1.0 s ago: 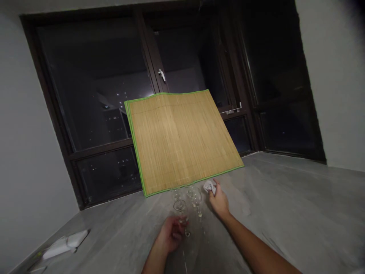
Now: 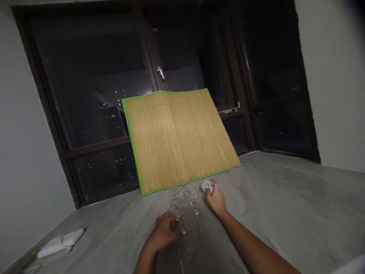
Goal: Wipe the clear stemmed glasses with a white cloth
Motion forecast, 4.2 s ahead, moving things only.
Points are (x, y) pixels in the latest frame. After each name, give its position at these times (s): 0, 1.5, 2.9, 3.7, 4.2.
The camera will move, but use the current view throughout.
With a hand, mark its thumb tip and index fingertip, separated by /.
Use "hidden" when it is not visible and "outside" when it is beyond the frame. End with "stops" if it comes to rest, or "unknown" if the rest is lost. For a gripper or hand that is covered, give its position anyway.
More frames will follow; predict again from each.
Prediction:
clear stemmed glass: (177, 209) (174, 207) (138, 218) (125, 236) (130, 230)
clear stemmed glass: (175, 199) (173, 199) (139, 208) (134, 216) (134, 216)
clear stemmed glass: (174, 191) (173, 192) (141, 201) stops
left hand: (178, 233)/(178, 224) (184, 223)/(182, 208) (147, 228)/(150, 215) (139, 241)/(141, 224) (144, 237)/(145, 223)

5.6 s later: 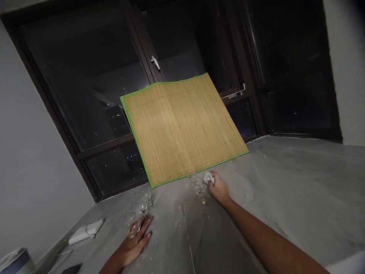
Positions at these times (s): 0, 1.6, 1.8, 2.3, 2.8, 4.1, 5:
white cloth: (209, 177) (208, 177) (209, 177) (208, 177) (208, 178) (207, 178) (201, 192)
clear stemmed glass: (199, 190) (199, 190) (199, 190) (197, 190) (163, 201) (159, 205) (160, 206)
clear stemmed glass: (194, 182) (194, 182) (194, 182) (193, 181) (163, 193) (161, 194) (160, 195)
left hand: (150, 233)/(150, 219) (173, 251)/(175, 247) (205, 217)/(196, 198) (204, 196)/(201, 189) (171, 209)/(171, 199) (167, 213)/(165, 203) (169, 259)/(172, 265)
right hand: (211, 180)/(211, 172) (211, 181)/(211, 172) (211, 180)/(212, 172) (211, 181)/(211, 172) (210, 181)/(210, 173) (210, 181)/(210, 173) (203, 194)/(199, 182)

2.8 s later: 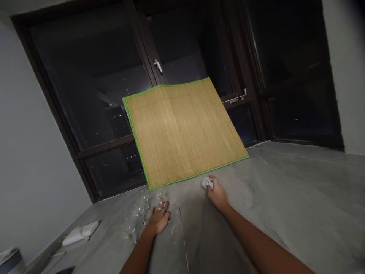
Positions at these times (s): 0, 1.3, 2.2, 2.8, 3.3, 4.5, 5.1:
white cloth: (207, 183) (206, 183) (200, 196) (196, 197) (199, 199) (198, 198) (195, 196)
clear stemmed glass: (130, 229) (130, 229) (130, 229) (130, 229) (130, 229) (130, 229) (157, 216)
left hand: (168, 213)/(168, 202) (164, 217)/(163, 206) (164, 266)/(167, 272) (165, 264)/(166, 273) (190, 270)/outside (126, 260)/(123, 265) unknown
right hand: (209, 185)/(210, 177) (209, 186)/(209, 177) (202, 199)/(198, 186) (194, 198)/(194, 184) (196, 195)/(196, 184) (197, 191)/(196, 183) (197, 202)/(190, 185)

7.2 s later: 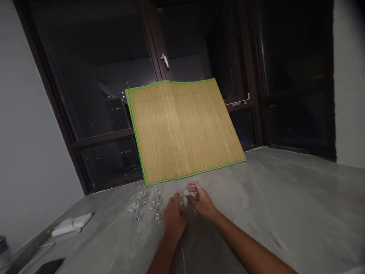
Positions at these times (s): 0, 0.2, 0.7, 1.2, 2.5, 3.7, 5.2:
white cloth: (190, 196) (188, 195) (188, 212) (190, 202) (194, 192) (195, 195) (187, 214)
clear stemmed glass: (184, 200) (183, 200) (183, 209) (185, 203) (187, 182) stops
clear stemmed glass: (155, 205) (155, 205) (155, 205) (155, 205) (152, 203) (158, 203) (180, 208)
left hand: (178, 213)/(179, 194) (178, 214)/(180, 195) (184, 216)/(185, 201) (185, 214)/(183, 194) (155, 202)/(145, 200) (162, 201)/(156, 195) (180, 215)/(182, 199)
right hand: (189, 194)/(188, 185) (188, 196)/(185, 187) (182, 208)/(179, 191) (185, 196)/(184, 184) (193, 195)/(195, 184) (194, 197)/(195, 188) (183, 209)/(177, 191)

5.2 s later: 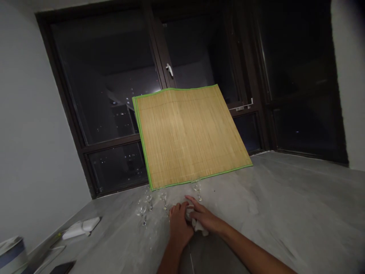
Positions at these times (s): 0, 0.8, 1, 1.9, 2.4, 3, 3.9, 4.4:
white cloth: (195, 219) (197, 200) (201, 195) (203, 192) (186, 221) (197, 211) (189, 214) (198, 196)
clear stemmed glass: (141, 212) (141, 212) (141, 212) (141, 212) (136, 220) (143, 215) (180, 208) (190, 206)
clear stemmed glass: (188, 213) (190, 204) (192, 203) (190, 201) (201, 194) stops
left hand: (187, 221)/(189, 204) (188, 214)/(187, 198) (189, 213)/(188, 198) (191, 212)/(188, 202) (143, 212)/(124, 216) (150, 209)/(138, 210) (179, 214)/(178, 200) (185, 220)/(187, 202)
right hand: (191, 214)/(184, 196) (194, 196)/(196, 187) (198, 192)/(200, 184) (203, 190)/(205, 184) (194, 228)/(183, 217) (203, 216)/(194, 205) (191, 215)/(184, 201) (200, 198)/(196, 188)

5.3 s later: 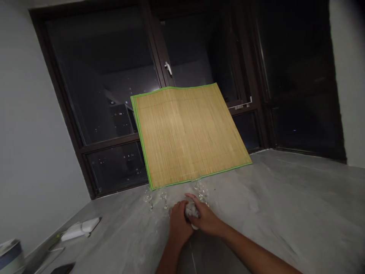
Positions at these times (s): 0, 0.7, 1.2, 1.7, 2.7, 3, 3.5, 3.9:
white cloth: (192, 212) (195, 199) (220, 183) (220, 183) stops
clear stemmed glass: (188, 209) (190, 204) (179, 204) (183, 200) (186, 192) stops
left hand: (188, 219)/(189, 204) (189, 211)/(189, 200) (183, 206)/(181, 207) (187, 210)/(185, 206) (193, 216)/(193, 205) stops
right hand: (192, 219)/(185, 194) (196, 199)/(193, 189) (222, 181)/(224, 175) (221, 182)/(223, 176) stops

